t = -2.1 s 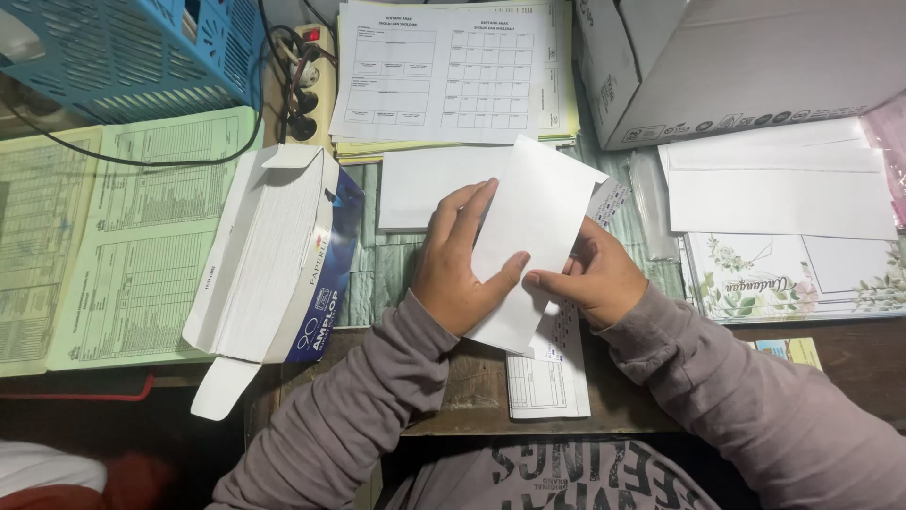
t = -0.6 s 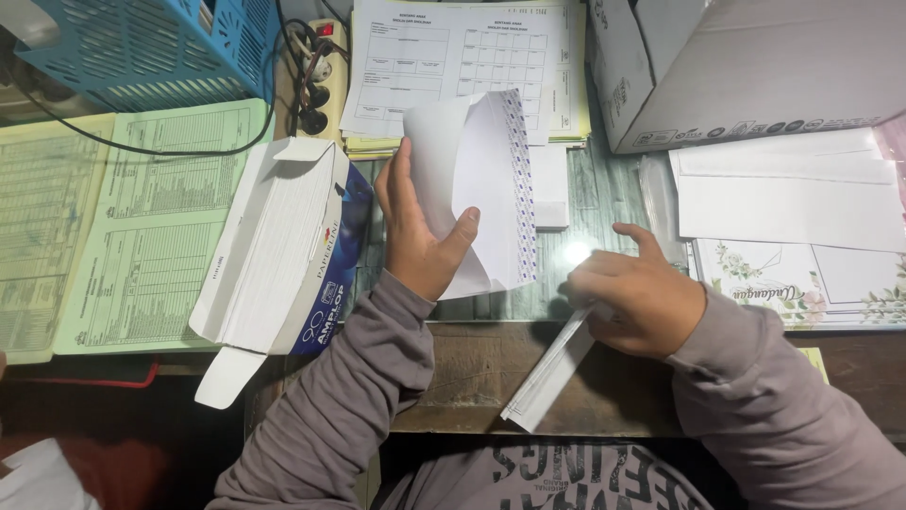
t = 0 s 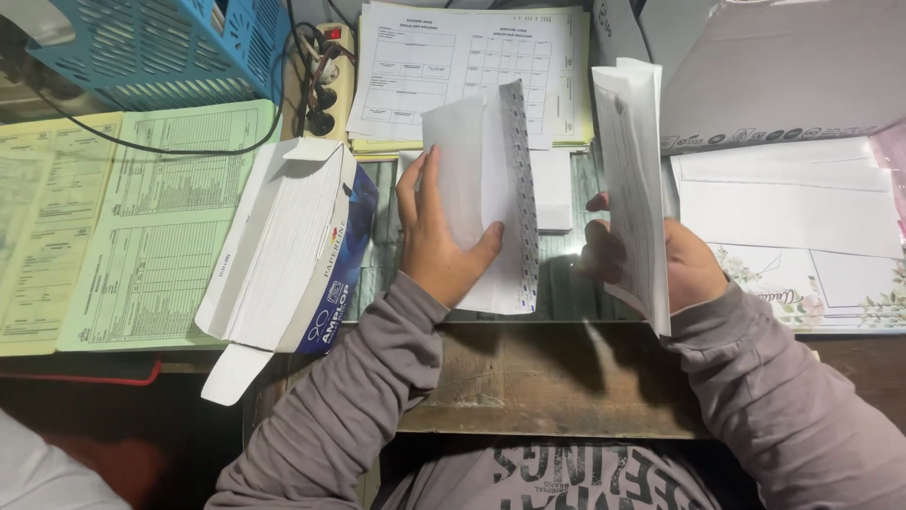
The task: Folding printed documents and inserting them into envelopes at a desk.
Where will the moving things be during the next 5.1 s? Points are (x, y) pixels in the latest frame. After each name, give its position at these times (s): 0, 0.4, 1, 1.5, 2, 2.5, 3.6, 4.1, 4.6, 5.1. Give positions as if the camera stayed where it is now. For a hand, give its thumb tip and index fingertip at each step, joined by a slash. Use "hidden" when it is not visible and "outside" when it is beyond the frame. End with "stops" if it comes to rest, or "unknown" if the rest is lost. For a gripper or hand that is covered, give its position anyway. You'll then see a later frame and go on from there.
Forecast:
white envelope with patterned flap: (478, 198) (487, 210) (491, 221) (491, 221) (489, 217) (495, 218) (530, 231) (518, 248) (529, 259) (524, 261)
folded printed form with round logo: (634, 195) (657, 196) (591, 198) (578, 230) (590, 215) (574, 236) (587, 246) (575, 248) hidden hidden
left hand: (498, 229)/(436, 148) (509, 242)/(454, 153) (511, 242)/(464, 164) (515, 243)/(464, 165) (519, 247)/(464, 160) (527, 257)/(480, 163) (560, 300)/(497, 167) (511, 227)/(505, 201) (528, 245)/(526, 228) (533, 250)/(519, 237)
right hand: (628, 251)/(593, 208) (690, 265)/(574, 216) (582, 250)/(582, 219) (564, 266)/(584, 172) (569, 254)/(582, 187) (572, 243)/(582, 186) (583, 251)/(571, 204) (586, 241)/(602, 176) (570, 254)/(579, 215) (582, 249)/(575, 204)

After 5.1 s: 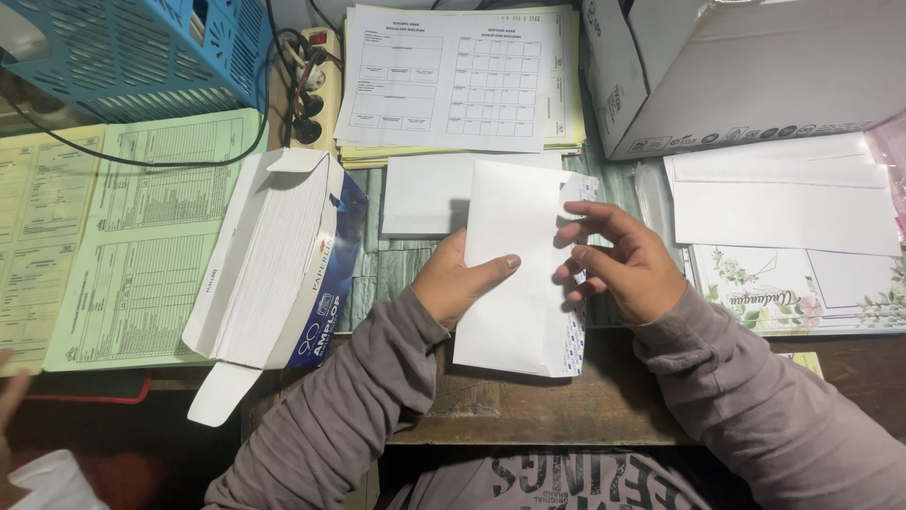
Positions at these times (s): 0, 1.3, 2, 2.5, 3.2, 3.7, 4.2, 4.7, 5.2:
white envelope with patterned flap: (515, 269) (511, 233) (520, 244) (484, 193) (479, 195) stops
left hand: (523, 258)/(510, 244) (505, 240)/(484, 212) (513, 255)/(463, 171) (464, 233)/(468, 190) (454, 240)/(461, 198) (474, 244)/(460, 178) (467, 242)/(458, 172) (463, 237)/(470, 169) (467, 232)/(468, 172)
right hand: (574, 255)/(566, 209) (566, 260)/(585, 234) (571, 263)/(549, 219) (519, 288)/(512, 209) (553, 255)/(534, 214) (533, 245)/(510, 195) (513, 242)/(504, 182) (510, 247)/(500, 179) (518, 244)/(500, 182)

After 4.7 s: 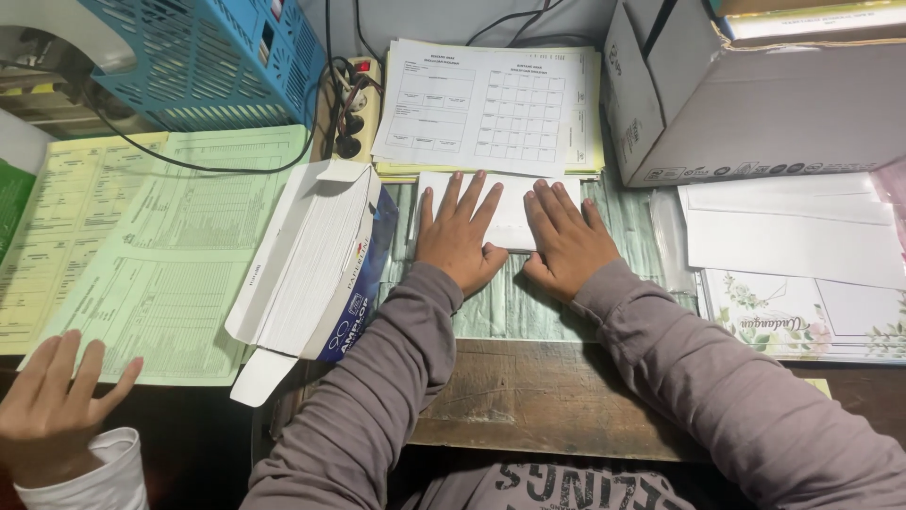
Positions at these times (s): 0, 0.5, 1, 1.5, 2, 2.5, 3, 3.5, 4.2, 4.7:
white printed sheet with tables: (474, 108) (474, 108) (474, 108) (474, 108) (473, 104) (503, 194) (437, 188) (549, 318) (555, 332) (530, 337)
left hand: (489, 249)/(500, 186) (494, 244)/(497, 189) (502, 232)/(470, 181) (501, 233)/(467, 180) (491, 220)/(457, 171) (462, 196)/(462, 199) (517, 265)/(505, 233) (539, 405)/(571, 342) (541, 388)/(560, 322) (508, 347)/(522, 331)
right hand: (533, 261)/(526, 197) (540, 258)/(526, 200) (540, 258)/(529, 199) (550, 223)/(543, 188) (570, 168)/(560, 161) (538, 300)/(535, 295) (610, 256)/(594, 253) (633, 269)/(625, 240) (638, 270)/(656, 264) (606, 349)/(598, 301)

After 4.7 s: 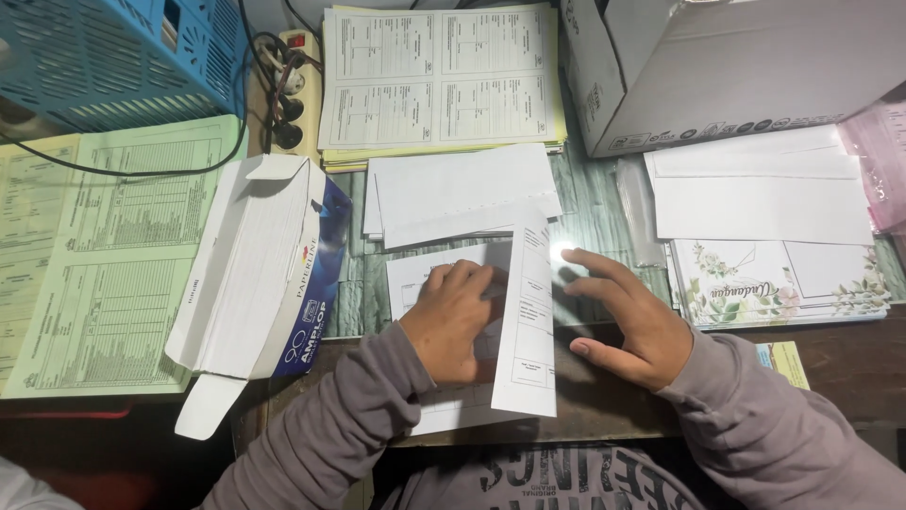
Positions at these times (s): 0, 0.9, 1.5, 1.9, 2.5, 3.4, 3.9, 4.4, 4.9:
white printed sheet with tables: (495, 333) (492, 345) (482, 349) (498, 348) (497, 346) (594, 396) (548, 351) (555, 353) (521, 362)
left hand: (475, 342)/(489, 323) (533, 372)/(521, 269) (531, 379)/(523, 265) (533, 391)/(532, 268) (536, 376)/(522, 262) (291, 268)/(398, 185) (488, 337)/(502, 272) (546, 406)/(567, 344) (520, 318)/(529, 273)
right hand: (573, 340)/(562, 290) (539, 368)/(532, 280) (605, 505)/(557, 417) (556, 363)/(554, 269) (584, 372)/(583, 308) (676, 398)/(677, 317) (614, 364)/(602, 355) (645, 340)/(604, 354) (577, 347)/(533, 307)

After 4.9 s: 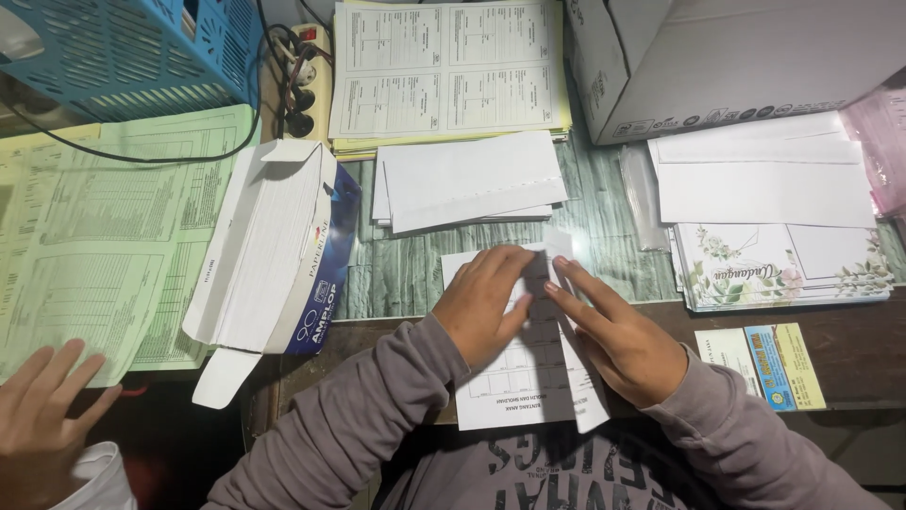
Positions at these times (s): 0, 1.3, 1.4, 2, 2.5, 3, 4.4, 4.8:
white printed sheet with tables: (527, 337) (522, 330) (524, 331) (521, 326) (523, 324) (559, 257) (550, 317) (551, 318)
left hand: (526, 300)/(534, 256) (531, 413)/(535, 258) (532, 414)/(536, 258) (533, 413)/(531, 257) (544, 400)/(531, 252) (490, 258)/(428, 166) (537, 342)/(545, 279) (544, 371)/(543, 264)
right hand: (582, 327)/(538, 286) (560, 332)/(553, 252) (557, 342)/(556, 255) (626, 438)/(590, 424) (549, 333)/(571, 245) (591, 283)/(601, 232) (558, 342)/(554, 276) (571, 325)/(552, 274)

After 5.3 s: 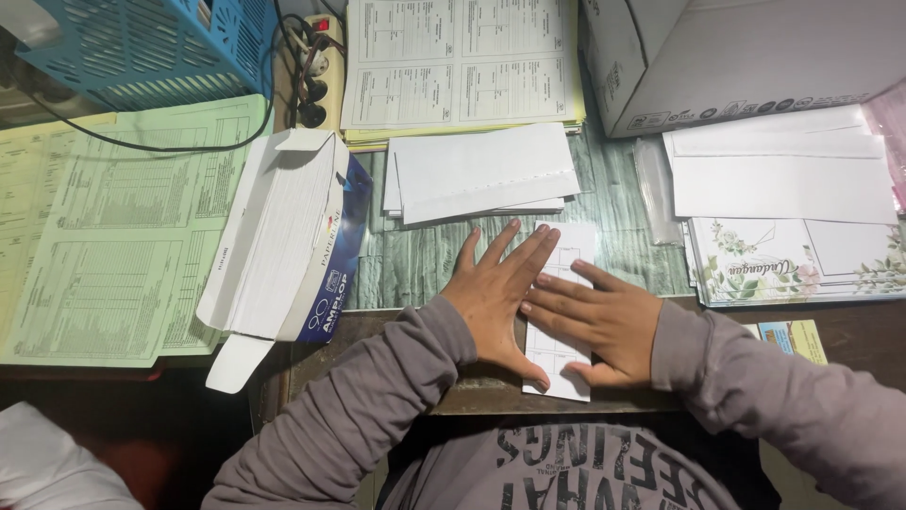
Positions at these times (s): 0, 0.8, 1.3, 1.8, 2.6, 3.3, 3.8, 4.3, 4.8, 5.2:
white envelope with patterned flap: (783, 176) (783, 176) (783, 176) (780, 167) (684, 161) (573, 216) (536, 226) (547, 229) (551, 213) (557, 208)
left hand: (550, 391)/(556, 233) (526, 465)/(545, 348) (574, 332)/(557, 315) (589, 306)/(582, 294) (585, 280)/(585, 229) (567, 264)/(564, 244) (512, 204)/(540, 184) (521, 222)/(522, 179) (520, 214)/(502, 150) (550, 259)/(513, 143)
right hand: (565, 365)/(523, 307) (560, 312)/(527, 253) (570, 287)/(557, 238) (762, 177)/(762, 119) (753, 161)/(793, 100) (594, 215)/(582, 167) (567, 232)/(570, 187) (569, 233)/(567, 185) (561, 245)/(568, 216) (554, 238)/(575, 204)

